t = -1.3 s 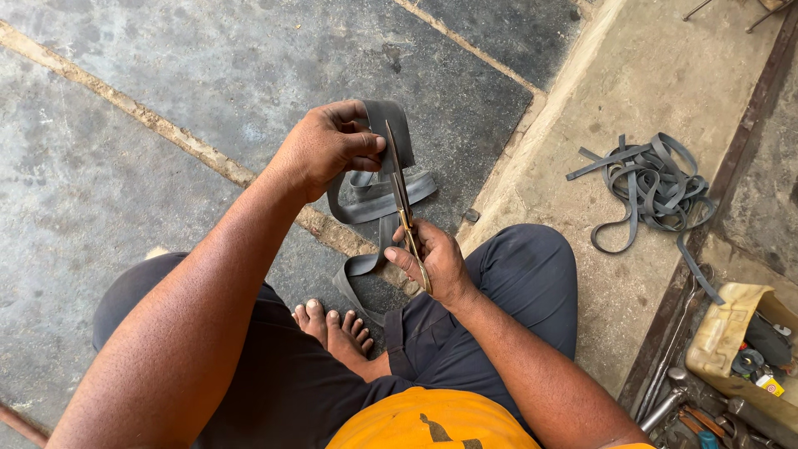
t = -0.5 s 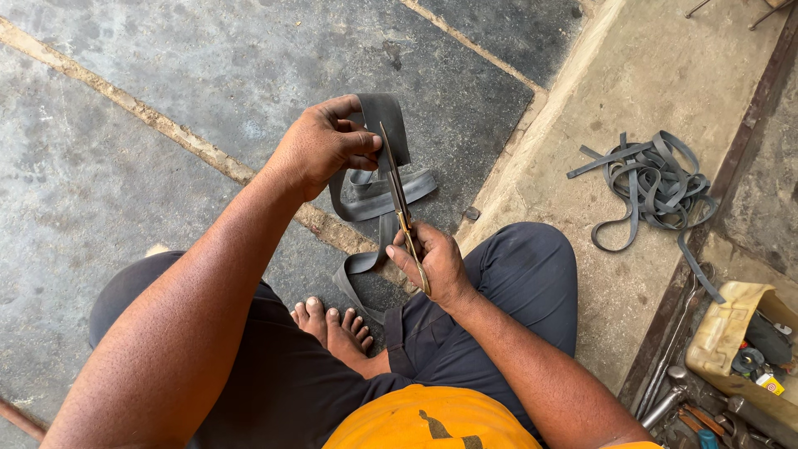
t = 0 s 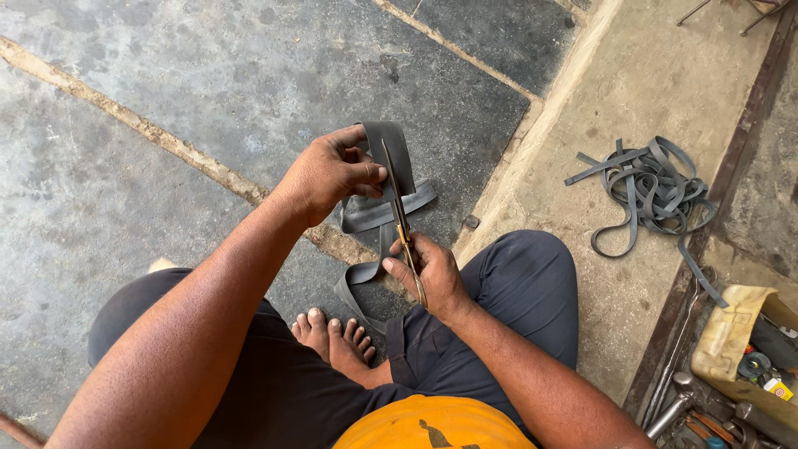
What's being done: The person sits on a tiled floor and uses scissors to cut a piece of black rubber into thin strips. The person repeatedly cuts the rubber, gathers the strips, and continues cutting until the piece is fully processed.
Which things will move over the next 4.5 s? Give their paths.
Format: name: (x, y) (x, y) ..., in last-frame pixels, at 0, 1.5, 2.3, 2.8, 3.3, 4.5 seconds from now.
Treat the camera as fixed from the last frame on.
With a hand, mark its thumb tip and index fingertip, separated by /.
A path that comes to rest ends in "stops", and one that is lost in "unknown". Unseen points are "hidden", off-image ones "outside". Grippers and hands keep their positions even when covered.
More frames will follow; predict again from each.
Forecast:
left hand: (381, 170)/(380, 133) (381, 187)/(379, 148) (374, 175)/(378, 141) (383, 186)/(382, 141) (383, 191)/(383, 149) (379, 186)/(382, 143)

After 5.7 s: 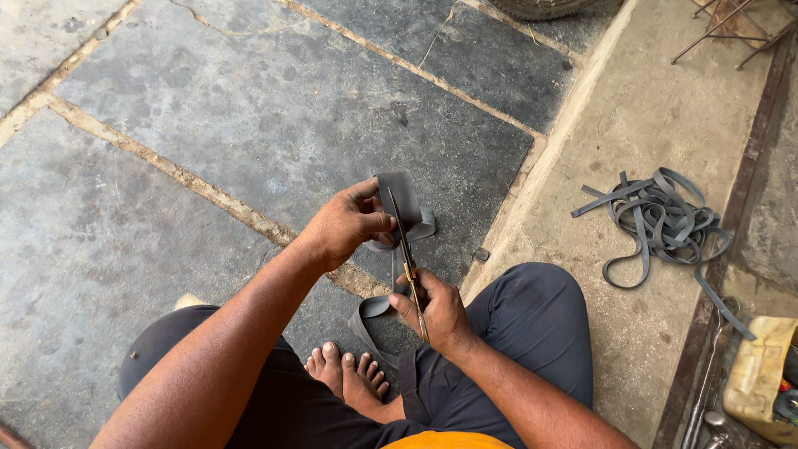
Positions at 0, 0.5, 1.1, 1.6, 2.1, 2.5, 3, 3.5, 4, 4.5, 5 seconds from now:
wide black rubber strip: (398, 200) (395, 199) (395, 197) (390, 184) (397, 188) (389, 179) (396, 188) stops
left hand: (389, 219)/(393, 183) (386, 212)/(394, 178) (389, 215)/(394, 177) (385, 207)/(387, 166) (388, 207)/(388, 165) (383, 202)/(381, 154) (389, 211)/(384, 165) (388, 218)/(389, 176) (385, 207)/(391, 171) (383, 204)/(387, 170) (386, 212)/(390, 175)

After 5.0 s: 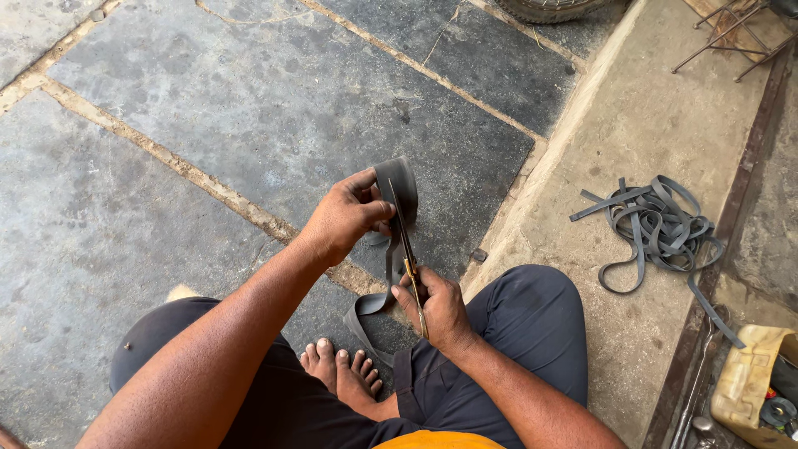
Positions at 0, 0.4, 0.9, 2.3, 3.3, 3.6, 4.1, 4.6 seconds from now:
left hand: (389, 209)/(393, 171) (392, 217)/(396, 176) (391, 210)/(396, 174) (391, 216)/(392, 182) (383, 200)/(391, 178) (391, 214)/(396, 188) (390, 214)/(397, 187) (386, 207)/(387, 182)

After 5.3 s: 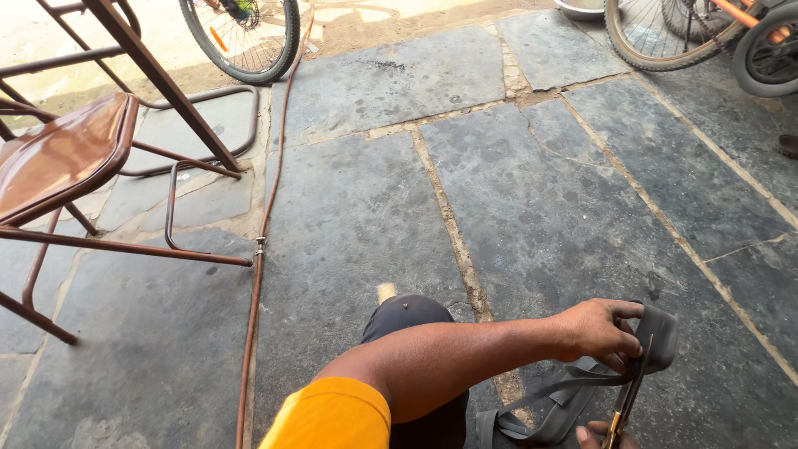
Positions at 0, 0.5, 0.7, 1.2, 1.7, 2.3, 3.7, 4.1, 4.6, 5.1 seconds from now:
scissors with brass handles: (622, 405) (614, 403) (610, 403) (598, 400) (637, 420) (623, 409) stops
wide black rubber strip: (655, 339) (658, 346) (660, 348) (625, 322) (669, 354) (650, 336) (659, 341) (654, 335) stops
left hand: (638, 350)/(650, 317) (636, 354)/(643, 316) (638, 355)/(647, 320) (614, 330)/(621, 294) (654, 360)/(674, 330) (636, 342)/(653, 317) (640, 357)/(661, 324) (641, 342)/(660, 320) (639, 336)/(656, 312) (641, 348)/(658, 318)

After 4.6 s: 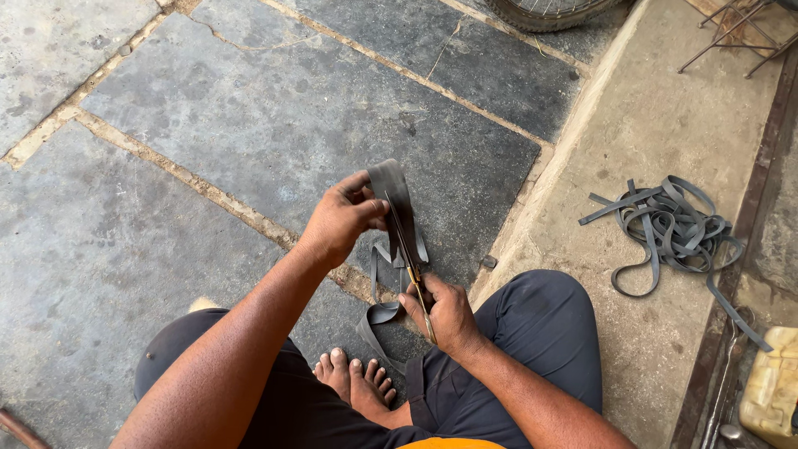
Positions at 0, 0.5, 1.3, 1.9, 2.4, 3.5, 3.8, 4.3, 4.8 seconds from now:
left hand: (385, 205)/(388, 173) (391, 215)/(392, 178) (390, 207)/(394, 179) (389, 207)/(396, 181) (390, 212)/(392, 174) (395, 220)/(397, 181) (389, 213)/(395, 179) stops

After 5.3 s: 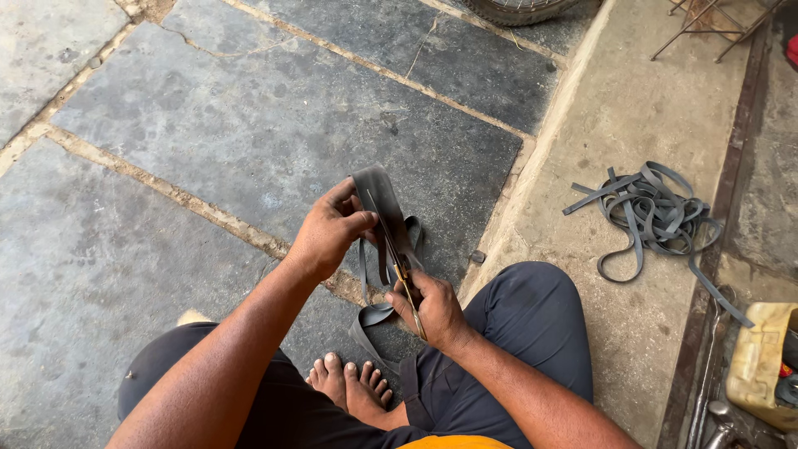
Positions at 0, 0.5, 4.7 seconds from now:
left hand: (373, 216)/(374, 182) (378, 224)/(378, 187) (540, 187)/(525, 144)
right hand: (387, 294)/(398, 292) (387, 298)/(401, 291) (516, 301)/(526, 279)

